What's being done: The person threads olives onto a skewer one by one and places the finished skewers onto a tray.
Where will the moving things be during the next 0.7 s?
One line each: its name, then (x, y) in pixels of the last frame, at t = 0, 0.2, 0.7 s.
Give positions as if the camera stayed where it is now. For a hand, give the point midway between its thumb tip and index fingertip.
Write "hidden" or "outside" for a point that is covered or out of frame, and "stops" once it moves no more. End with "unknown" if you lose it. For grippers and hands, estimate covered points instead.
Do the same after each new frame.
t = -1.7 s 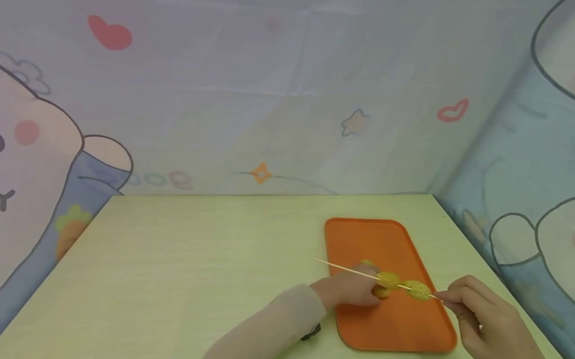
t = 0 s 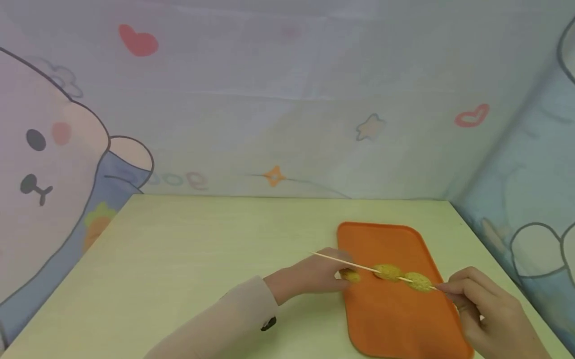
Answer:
wooden skewer with olives: (387, 273) (379, 272) (356, 279)
yellow-green olive: (351, 276) (332, 278) (289, 282)
left hand: (346, 274) (329, 276) (293, 281)
right hand: (437, 286) (426, 285) (405, 284)

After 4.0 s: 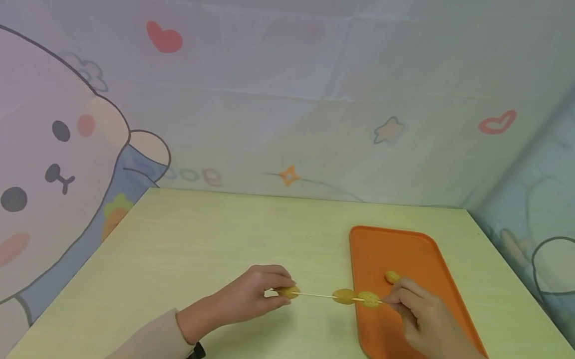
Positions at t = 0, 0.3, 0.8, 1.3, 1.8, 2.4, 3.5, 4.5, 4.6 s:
wooden skewer with olives: (338, 297) (336, 298) (333, 298) (331, 299) (329, 299) (331, 301) (354, 292) (396, 287) (398, 287)
yellow-green olive: (288, 292) (292, 294) (296, 295) (302, 296) (307, 297) (312, 300) (333, 288) (375, 278) (377, 278)
left hand: (291, 291) (294, 292) (298, 293) (303, 294) (307, 293) (312, 298) (319, 281) (339, 260) (348, 262)
right hand: (382, 298) (377, 296) (374, 297) (373, 300) (372, 301) (371, 302) (399, 299) (451, 303) (453, 303)

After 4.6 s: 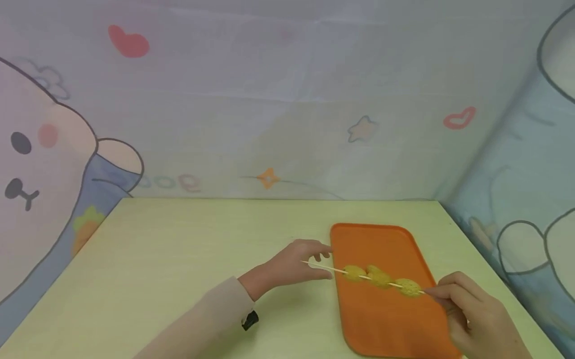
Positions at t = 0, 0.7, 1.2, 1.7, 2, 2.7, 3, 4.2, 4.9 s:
wooden skewer with olives: (374, 280) (386, 279) (387, 280) (389, 281) (388, 281) (382, 277) (377, 275) (344, 275) (328, 291)
yellow-green olive: (354, 273) (364, 272) (365, 273) (366, 273) (367, 273) (362, 271) (357, 269) (326, 272) (313, 289)
yellow-green olive: (373, 269) (373, 269) (373, 269) (373, 269) (376, 270) hidden hidden (287, 283) (254, 287)
left hand: (328, 259) (361, 263) (368, 259) (369, 261) (370, 264) (367, 264) (361, 264) (289, 279) (257, 281)
right hand: (424, 291) (440, 294) (441, 296) (443, 297) (443, 297) (433, 291) (428, 288) (392, 281) (376, 287)

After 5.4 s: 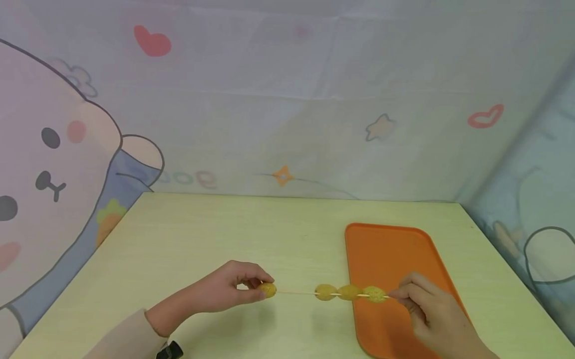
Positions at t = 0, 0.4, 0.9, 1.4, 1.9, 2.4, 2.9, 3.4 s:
wooden skewer with olives: (338, 294) (337, 294) (337, 294) (334, 293) (331, 293) stops
yellow-green olive: (325, 292) (325, 291) (325, 290) (321, 290) (319, 291) (314, 292) (312, 294) (316, 290)
yellow-green olive: (267, 290) (271, 291) (273, 293) (278, 292) (280, 292) (284, 293) (289, 294) (295, 290)
left hand: (269, 283) (273, 285) (277, 287) (281, 287) (284, 287) (288, 289) (292, 291) (298, 287)
right hand: (390, 293) (389, 292) (388, 291) (384, 291) (380, 290) (375, 291) stops

